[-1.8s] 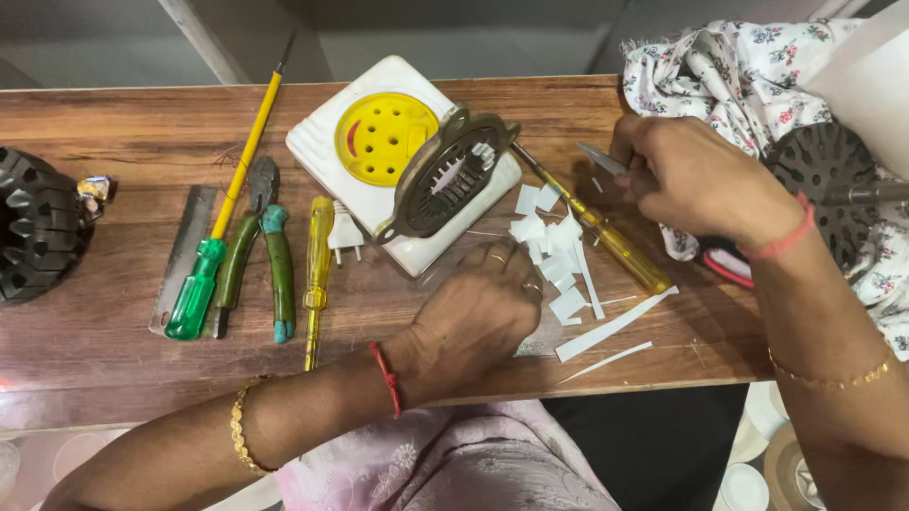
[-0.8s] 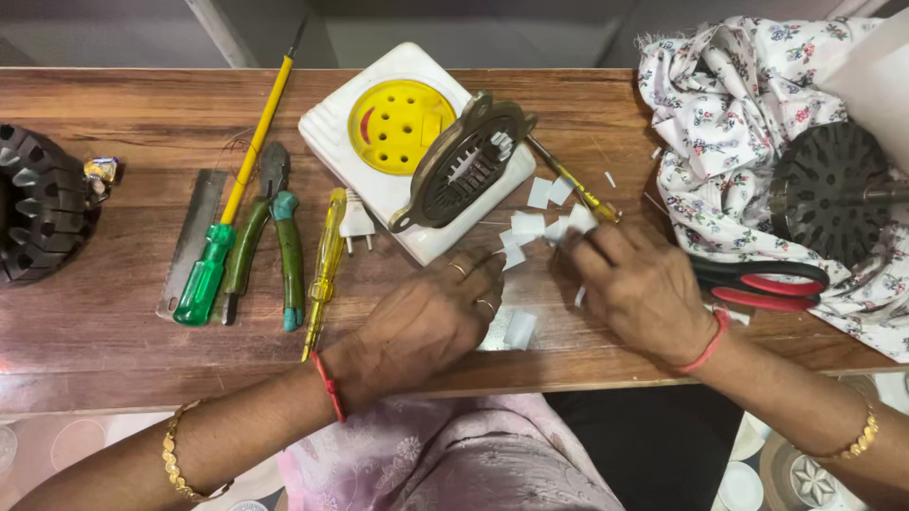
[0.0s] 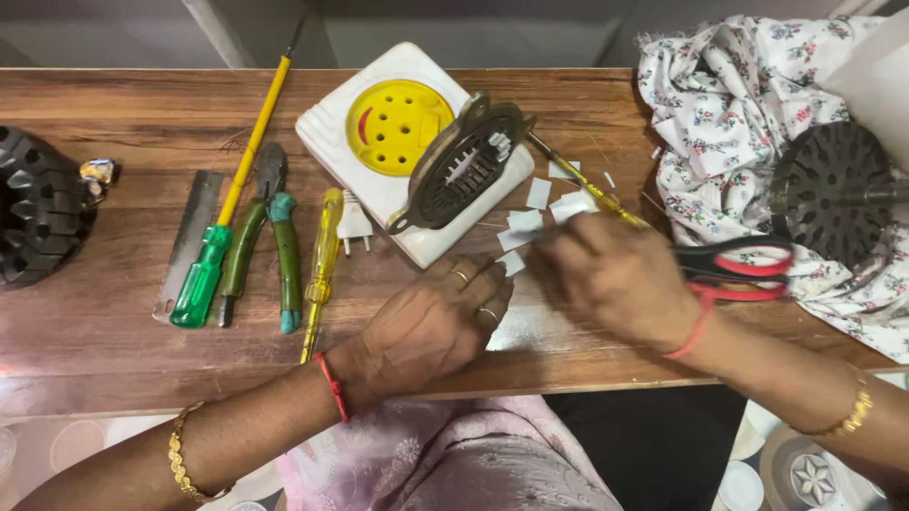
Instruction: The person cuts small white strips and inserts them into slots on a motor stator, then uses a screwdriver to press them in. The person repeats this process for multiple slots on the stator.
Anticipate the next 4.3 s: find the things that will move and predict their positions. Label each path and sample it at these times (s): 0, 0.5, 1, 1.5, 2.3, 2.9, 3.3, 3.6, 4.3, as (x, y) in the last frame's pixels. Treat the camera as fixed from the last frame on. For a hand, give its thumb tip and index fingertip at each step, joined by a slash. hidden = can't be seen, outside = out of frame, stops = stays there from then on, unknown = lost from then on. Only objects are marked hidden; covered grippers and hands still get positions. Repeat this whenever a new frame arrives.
red and black scissors: (689, 264) (744, 259) (721, 265) (714, 255) (710, 266) (711, 283) (719, 281) (715, 282) (709, 270)
small white paper piece: (510, 263) (539, 257) (537, 248) (537, 250) (539, 248) (539, 249) (543, 250) (548, 260) (552, 256)
pile of white paper squares: (562, 207) (587, 188) stops
left hand: (477, 330)/(500, 289) (508, 314)/(528, 280) (521, 306)/(544, 268) (518, 315)/(528, 291) (521, 319)/(524, 298) (522, 318)/(529, 297) (522, 323)/(541, 279) (536, 296)/(556, 223) (528, 298)/(542, 204)
right hand: (539, 266)/(549, 240) (608, 229)/(606, 219) (599, 270)/(586, 245) (594, 275)/(580, 253) (594, 273)/(574, 253) (593, 279)/(582, 260) (594, 275)/(584, 258) (584, 279)/(581, 266) (568, 275)/(573, 262)

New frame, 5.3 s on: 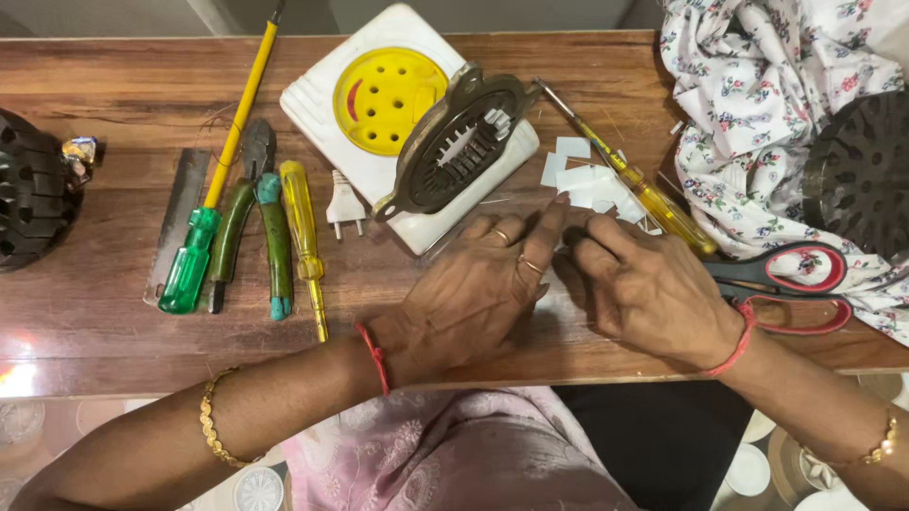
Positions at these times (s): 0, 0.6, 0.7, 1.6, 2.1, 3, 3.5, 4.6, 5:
red and black scissors: (724, 277) (732, 281) (724, 279) (701, 291) stops
small white paper piece: hidden (559, 257) (557, 260) (545, 252) (574, 202) (578, 226) (575, 228) (568, 231) (573, 239)
left hand: (517, 302)/(553, 191) (527, 305)/(556, 193) (529, 301)/(550, 198) (528, 264)/(547, 208) (562, 202)/(571, 196) (569, 231)/(570, 224) (573, 240)/(569, 232) (557, 236)/(551, 239) (543, 242)/(553, 225)
right hand: (579, 269)/(576, 251) (582, 275)/(585, 263) (598, 273)/(590, 259) (559, 270)/(573, 248) (586, 211)/(589, 199) (588, 229)/(593, 221) (584, 232)/(590, 229) (582, 246)/(580, 239) (587, 266)/(587, 247)

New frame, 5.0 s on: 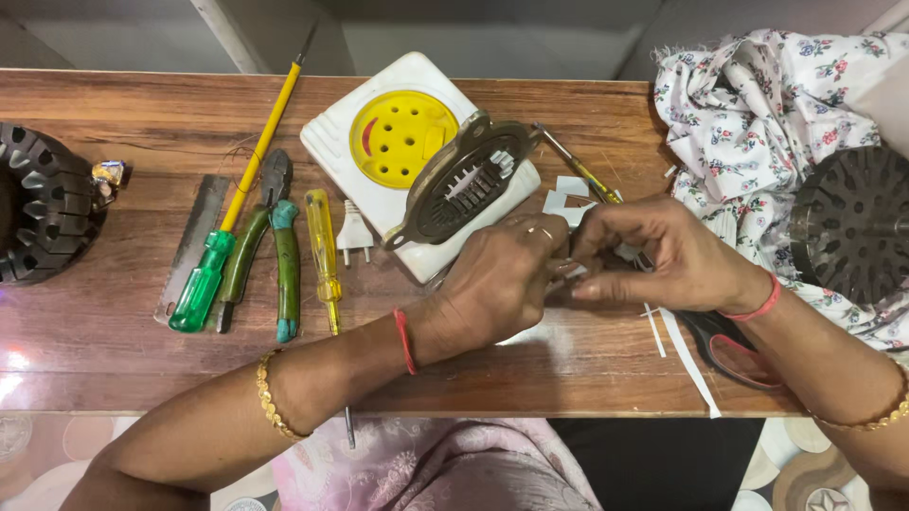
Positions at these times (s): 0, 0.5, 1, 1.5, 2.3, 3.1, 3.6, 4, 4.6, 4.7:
red and black scissors: (693, 321) (693, 321) (693, 321) (693, 321) hidden (717, 328) (732, 337) (748, 301) (731, 321) (729, 313)
small white paper piece: (572, 271) (582, 275) (576, 252) (565, 263) (565, 231) (551, 276) (549, 282) (533, 272) stops
left hand: (544, 274)/(554, 257) (561, 264)/(553, 251) (572, 245)/(569, 247) (550, 246)/(555, 242) (543, 237)/(548, 227) (551, 270)/(560, 261) (522, 346)/(532, 324) (526, 342)/(534, 298) (534, 340)/(539, 303) (536, 346)/(535, 309)
right hand: (586, 297)/(586, 280) (593, 257)/(607, 269) (598, 244)/(588, 249) (585, 267)/(581, 265) (573, 242)/(589, 247) (601, 263)/(616, 236) (606, 268)/(608, 253) (604, 280)/(595, 269) (592, 277)/(579, 266) (592, 279)/(582, 269)

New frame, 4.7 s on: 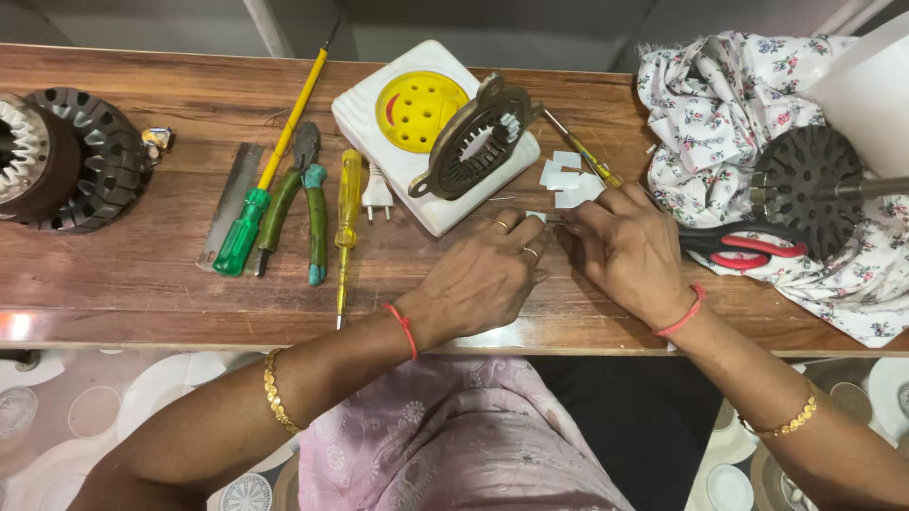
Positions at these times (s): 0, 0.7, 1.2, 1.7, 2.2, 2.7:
left hand: (537, 283)/(536, 252) (542, 282)/(531, 257) (544, 294)/(527, 255) (549, 294)/(535, 241) stops

